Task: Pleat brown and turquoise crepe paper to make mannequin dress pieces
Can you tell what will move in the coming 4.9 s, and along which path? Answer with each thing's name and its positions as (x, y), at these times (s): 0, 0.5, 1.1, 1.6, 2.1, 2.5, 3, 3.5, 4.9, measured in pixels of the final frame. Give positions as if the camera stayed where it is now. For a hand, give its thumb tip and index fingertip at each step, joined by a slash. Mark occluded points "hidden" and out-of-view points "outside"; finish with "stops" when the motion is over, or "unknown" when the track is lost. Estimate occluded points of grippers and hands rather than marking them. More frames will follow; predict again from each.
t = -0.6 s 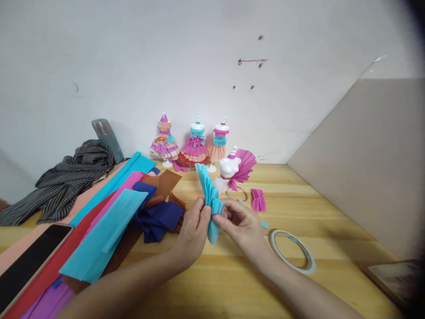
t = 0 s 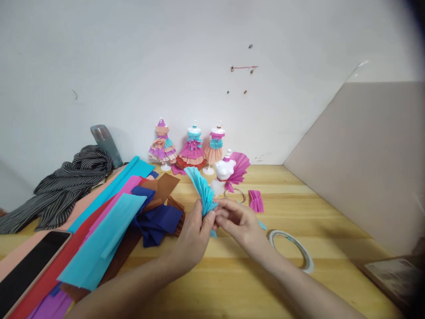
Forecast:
pleated turquoise crepe paper: (207, 203) (195, 189) (218, 195) (228, 196) (234, 233) (237, 243) (237, 231) (217, 212) (221, 198)
left hand: (213, 211)/(214, 210) (201, 193)/(204, 198) (218, 206)/(221, 209) (223, 213)/(223, 221) (232, 241)/(229, 261) (225, 236)/(235, 272) (222, 220)/(226, 238) (217, 205)/(221, 209) (227, 202)/(224, 216)
right hand: (212, 218)/(208, 208) (244, 187)/(241, 189) (217, 208)/(215, 200) (223, 221)/(217, 205) unknown

